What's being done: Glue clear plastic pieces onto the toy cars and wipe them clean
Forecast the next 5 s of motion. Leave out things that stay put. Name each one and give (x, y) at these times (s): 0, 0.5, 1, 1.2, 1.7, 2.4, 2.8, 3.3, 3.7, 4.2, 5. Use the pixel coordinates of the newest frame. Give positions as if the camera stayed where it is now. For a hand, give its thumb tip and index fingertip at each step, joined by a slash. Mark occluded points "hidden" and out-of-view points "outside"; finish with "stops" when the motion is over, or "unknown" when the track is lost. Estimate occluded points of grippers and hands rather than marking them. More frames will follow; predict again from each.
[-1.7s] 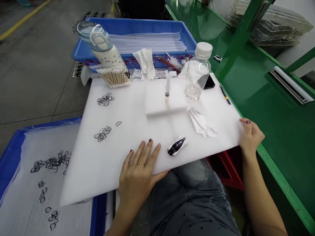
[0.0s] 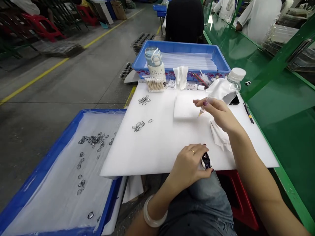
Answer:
black and white toy car: (205, 160) (208, 152) (208, 151) (209, 151) (208, 152) (209, 153) (209, 153) (209, 154) (206, 158) (206, 155) (201, 148)
glue syringe: (204, 106) (242, 140) (239, 144) (217, 142) (238, 140) (237, 141) (239, 143) (247, 133) (197, 95) stops
white wiping cloth: (220, 136) (220, 136) (220, 136) (220, 136) (220, 136) (220, 136) (220, 136) (220, 136) (220, 136) (228, 133) (236, 81)
left hand: (210, 166)/(211, 151) (215, 156)/(208, 146) (217, 158)/(208, 145) (218, 158)/(209, 145) (217, 159)/(209, 147) (217, 160)/(208, 145) (216, 160)/(207, 144) (217, 162)/(208, 146) (207, 167)/(208, 152) (207, 169)/(210, 155) (142, 121)/(143, 123)
right hand: (201, 103)/(198, 108) (255, 125)/(239, 149) (232, 141)/(225, 149) (229, 143)/(216, 145) (252, 123)/(235, 148) (244, 134)/(236, 150) (241, 135)/(235, 151) (283, 111)/(253, 140) (235, 90)/(223, 93) (232, 118)/(229, 123) (253, 62)/(247, 64)

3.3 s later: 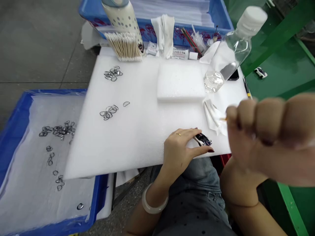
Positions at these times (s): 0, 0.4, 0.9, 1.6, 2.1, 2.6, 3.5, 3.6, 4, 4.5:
black and white toy car: (203, 140) (200, 143) (199, 141) (194, 134) stops
glue syringe: (271, 120) (187, 60) stops
white wiping cloth: (215, 117) (215, 117) (225, 116) (262, 23) (263, 80) (271, 67) outside hidden (177, 139) (184, 144)
clear plastic bottle with white cap: (231, 52) (231, 52) (231, 52) (232, 60) (244, 76) (243, 73) (238, 62) (235, 58) stops
small clear plastic piece with black rim: hidden hidden hidden hidden (142, 121) (152, 128) (178, 145) (177, 143) (169, 143) (176, 142)
left hand: (213, 150)/(202, 132) (201, 153)/(202, 138) (201, 158)/(205, 143) (112, 106)/(116, 108) (140, 120)/(142, 123) (150, 126)/(157, 129) (177, 146)/(180, 139) (176, 145)/(179, 138) (174, 143)/(175, 137) (179, 142)/(177, 138)

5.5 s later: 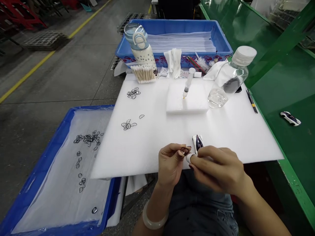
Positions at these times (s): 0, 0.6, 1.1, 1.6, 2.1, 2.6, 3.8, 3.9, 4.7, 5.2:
black and white toy car: (198, 144) (198, 144) (199, 144) (199, 146) (200, 146) (200, 150) (202, 148) (235, 135) outside outside
black and white toy car: (290, 118) (290, 118) (290, 118) (290, 118) (290, 118) (290, 118) (290, 118) (290, 118) (274, 130) (185, 154)
white wiping cloth: (190, 157) (218, 146) (215, 149) (214, 150) (213, 150) (216, 154) (229, 120) stops
small clear plastic piece with black rim: (184, 151) (196, 151) (202, 149) hidden hidden hidden hidden hidden hidden hidden
left hand: (186, 152)/(183, 149) (197, 153)/(196, 148) (202, 152)/(203, 148) (196, 151)/(197, 144) (195, 151)/(198, 144) (200, 154)/(200, 143) (186, 144)/(188, 140) (187, 145)/(189, 141) (192, 147)/(192, 141) (197, 159)/(199, 147)
right hand: (196, 162)/(192, 159) (218, 147)/(213, 146) (207, 148)/(205, 148) (206, 148)/(205, 148) (204, 148)/(206, 149) (213, 155)/(211, 152) (206, 150)/(204, 134) (232, 140)/(237, 125) (272, 142)/(277, 131) (187, 93)/(187, 88)

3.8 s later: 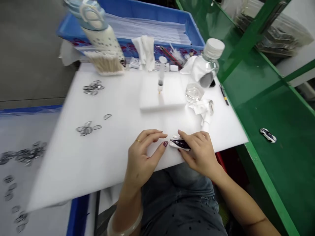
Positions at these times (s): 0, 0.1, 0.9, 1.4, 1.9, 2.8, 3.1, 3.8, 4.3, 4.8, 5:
black and white toy car: (180, 143) (211, 126) (278, 176) (278, 176) (278, 176) (278, 176) (278, 176) (278, 176) (278, 176) (278, 176) hidden
black and white toy car: (268, 135) (268, 135) (243, 118) (166, 145) (168, 149) (171, 142) (172, 142) (173, 142) (174, 144) (175, 147) (172, 148)
glue syringe: (161, 75) (161, 75) (161, 75) (163, 73) (179, 117) (200, 131) (202, 132) (202, 134) (166, 79) (174, 79) (174, 79)
left hand: (165, 141)/(168, 137) (166, 141)/(169, 137) (172, 143)/(171, 137) (178, 154)/(179, 142) (182, 150)/(176, 136) (181, 145)/(176, 136) (181, 144)/(176, 135) (181, 144)/(176, 134) (181, 149)/(175, 136) (177, 155)/(179, 140) (180, 152)/(176, 137)
right hand: (186, 144)/(184, 128) (210, 131)/(213, 116) (241, 129)/(245, 118) (161, 85)/(161, 80) (183, 115)/(178, 118) (241, 111)/(201, 141) (244, 115)/(202, 143) (237, 120)/(199, 145) (187, 38)/(170, 68) (215, 98)/(217, 101) (217, 102)/(218, 103)

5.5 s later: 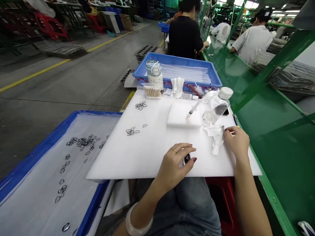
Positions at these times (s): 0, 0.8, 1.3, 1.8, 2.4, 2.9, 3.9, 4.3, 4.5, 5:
white wiping cloth: (216, 136) (202, 171) (213, 171) (235, 172) (195, 184) (201, 170) (187, 165) (181, 168) (182, 169) (198, 160)
small clear plastic piece with black rim: hidden hidden hidden hidden (185, 161) (174, 159) stops
left hand: (193, 158)/(196, 150) (199, 148)/(193, 165) (176, 147)/(173, 155) (136, 130)/(142, 131) (185, 160)/(189, 155) (174, 160)/(178, 158) (175, 164)/(175, 161) stops
right hand: (229, 131)/(228, 131) (204, 155)/(202, 157) (233, 150)/(228, 157) (241, 154)/(244, 159) (185, 160)/(185, 169) (191, 163)/(194, 164) (189, 167)/(183, 164) (184, 170)/(178, 166) (187, 171)/(181, 168) (201, 162)/(196, 157)

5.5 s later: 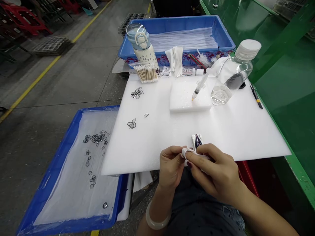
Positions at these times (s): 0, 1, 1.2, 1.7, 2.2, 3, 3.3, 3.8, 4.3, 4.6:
white wiping cloth: (187, 154) (251, 145) (261, 144) (214, 146) (189, 139) (246, 140) (233, 155) (212, 148) stops
small clear plastic piece with black rim: (183, 153) (181, 152) (180, 153) (181, 154) (185, 153) (180, 152) (195, 149) (200, 149) hidden hidden
left hand: (188, 154)/(184, 150) (183, 154)/(182, 149) (182, 154)/(181, 149) (184, 155)/(182, 149) (185, 154)/(181, 149) (181, 154)/(182, 146) (193, 150)/(196, 147) (199, 150)/(201, 147) (196, 149)/(198, 142) (197, 148)/(198, 142)

